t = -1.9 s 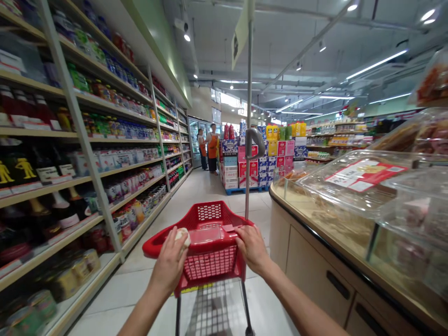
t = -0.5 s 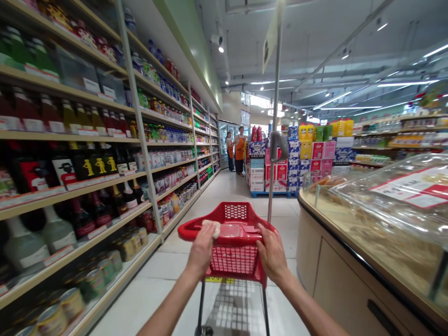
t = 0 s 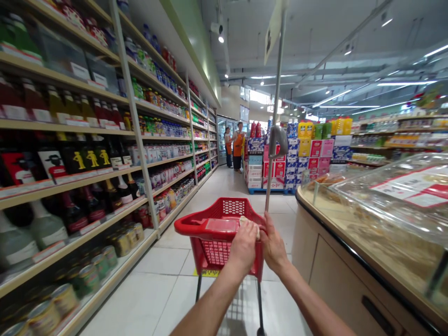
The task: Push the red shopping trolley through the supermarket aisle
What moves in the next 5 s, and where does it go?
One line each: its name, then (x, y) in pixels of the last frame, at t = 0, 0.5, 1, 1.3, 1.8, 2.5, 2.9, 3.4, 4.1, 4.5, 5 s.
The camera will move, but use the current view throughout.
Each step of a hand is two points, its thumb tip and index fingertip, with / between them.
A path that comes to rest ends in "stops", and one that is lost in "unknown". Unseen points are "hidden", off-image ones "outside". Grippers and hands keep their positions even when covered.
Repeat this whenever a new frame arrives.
red shopping trolley: (224, 236) (226, 235) (228, 234) (230, 234) (233, 235) (231, 235) (232, 234) (228, 235) (231, 237) (233, 238) (234, 238)
white wiping cloth: (251, 227) (235, 224) (213, 221) (217, 221) (215, 222) (209, 220) (215, 220) (243, 224) (237, 225) stops
left hand: (241, 234)/(248, 224) (236, 233)/(244, 222) (224, 231)/(231, 219) (223, 231)/(231, 219) (220, 232)/(227, 220) (220, 231)/(227, 219) (225, 228)/(232, 218) (236, 231)/(243, 221) (236, 234)/(243, 224) stops
right hand: (261, 230)/(265, 211) (265, 229)/(267, 212) (262, 227)/(261, 213) (258, 229)/(259, 213) (257, 233)/(257, 217) (256, 236)/(255, 220) (259, 235)/(259, 217) (259, 236)/(260, 218) (260, 240)/(259, 222) stops

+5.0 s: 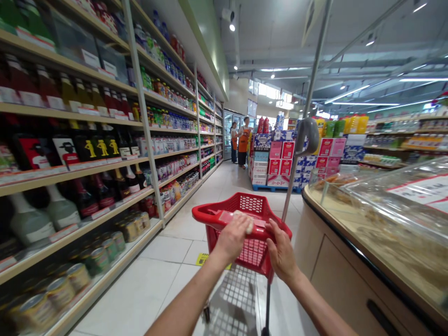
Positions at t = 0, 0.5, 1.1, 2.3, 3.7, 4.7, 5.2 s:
red shopping trolley: (241, 233) (242, 232) (248, 234) (236, 245) (243, 251) (253, 247) (249, 248)
white wiping cloth: (245, 222) (212, 212) (243, 233) (252, 244) (206, 250) (268, 244) (320, 243)
left hand: (241, 231)/(248, 221) (215, 220)/(222, 212) (242, 241)/(249, 230) (249, 254)/(259, 241) (200, 261)/(208, 247) (271, 253)/(280, 239) (279, 253)/(274, 236)
right hand: (268, 239)/(269, 220) (271, 236)/(271, 218) (280, 223)/(274, 218) (297, 248)/(292, 240) (286, 255)/(281, 244) (338, 251)/(334, 235) (323, 250)/(322, 238)

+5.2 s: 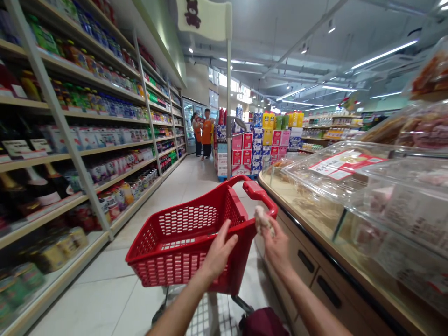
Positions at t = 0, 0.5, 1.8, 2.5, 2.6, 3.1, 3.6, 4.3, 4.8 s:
white wiping cloth: (262, 219) (264, 197) (236, 274) (261, 222) (261, 218) (260, 214) (253, 223) (247, 219) (225, 243)
left hand: (229, 236)/(227, 222) (201, 252)/(199, 234) (239, 273)/(239, 261) (196, 256)/(195, 245) (180, 256)/(178, 239) (170, 267)/(176, 243) (171, 263)/(178, 242) (171, 270)/(179, 246) (167, 278)/(179, 249)
right hand: (264, 225)/(264, 214) (266, 201)/(261, 197) (241, 267)/(238, 262) (262, 239)/(252, 228) (263, 233)/(254, 225) (263, 227)/(256, 216) (254, 236)/(247, 233) (247, 245)/(239, 241) (225, 259)/(218, 257)

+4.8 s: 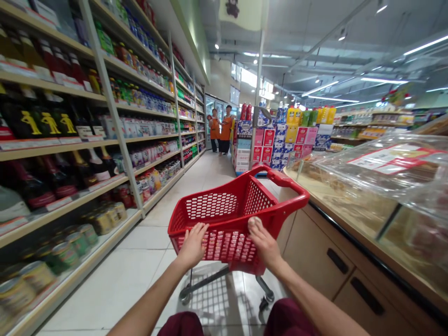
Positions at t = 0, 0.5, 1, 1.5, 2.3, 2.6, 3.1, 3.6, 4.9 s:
white wiping cloth: (253, 224) (210, 249) (194, 232) (213, 238) (247, 248) (255, 240) (270, 232) (298, 201) (282, 201)
left hand: (199, 246)/(208, 225) (173, 241)/(183, 228) (171, 244)/(183, 229) (189, 244)/(199, 225) (213, 247)/(223, 224) (225, 241)/(231, 220) (224, 245)/(233, 223) (223, 246)/(232, 223) (223, 251)/(232, 227)
right hand: (254, 238)/(246, 236) (205, 255)/(201, 258) (192, 257)/(186, 257) unknown

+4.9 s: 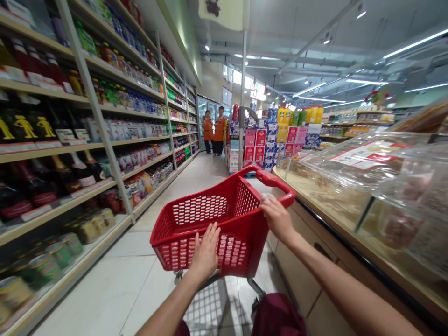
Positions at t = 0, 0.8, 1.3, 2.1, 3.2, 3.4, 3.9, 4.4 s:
white wiping cloth: (267, 200) (258, 247) (258, 217) (227, 240) (202, 248) (215, 240) (242, 250) (270, 221)
left hand: (210, 254)/(220, 228) (209, 256)/(220, 230) (206, 257)/(219, 231) (182, 260)/(195, 233) (165, 253)/(178, 230) (185, 252)/(197, 230) (200, 253)/(212, 227) (211, 249)/(223, 225)
right hand: (263, 210)/(255, 207) (262, 247)/(254, 246) (258, 243)/(251, 242) (221, 259)/(215, 256) (198, 266)/(194, 269) (213, 261)/(208, 261) (240, 262)/(232, 257) (268, 241)/(259, 239)

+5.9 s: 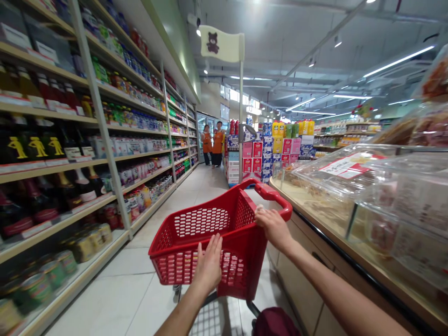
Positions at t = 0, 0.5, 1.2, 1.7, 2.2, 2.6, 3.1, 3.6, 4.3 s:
white wiping cloth: (260, 213) (272, 215) (269, 217) (262, 217) (253, 223) (270, 216) (264, 218) (255, 222) (257, 221)
right hand: (259, 227)/(249, 224) (270, 216)/(267, 214) (269, 219)/(264, 214) (265, 217)/(264, 212) (251, 229)/(252, 226) (274, 221)/(271, 224) (271, 219)/(262, 217) (266, 223)/(257, 218) (268, 226)/(258, 220)

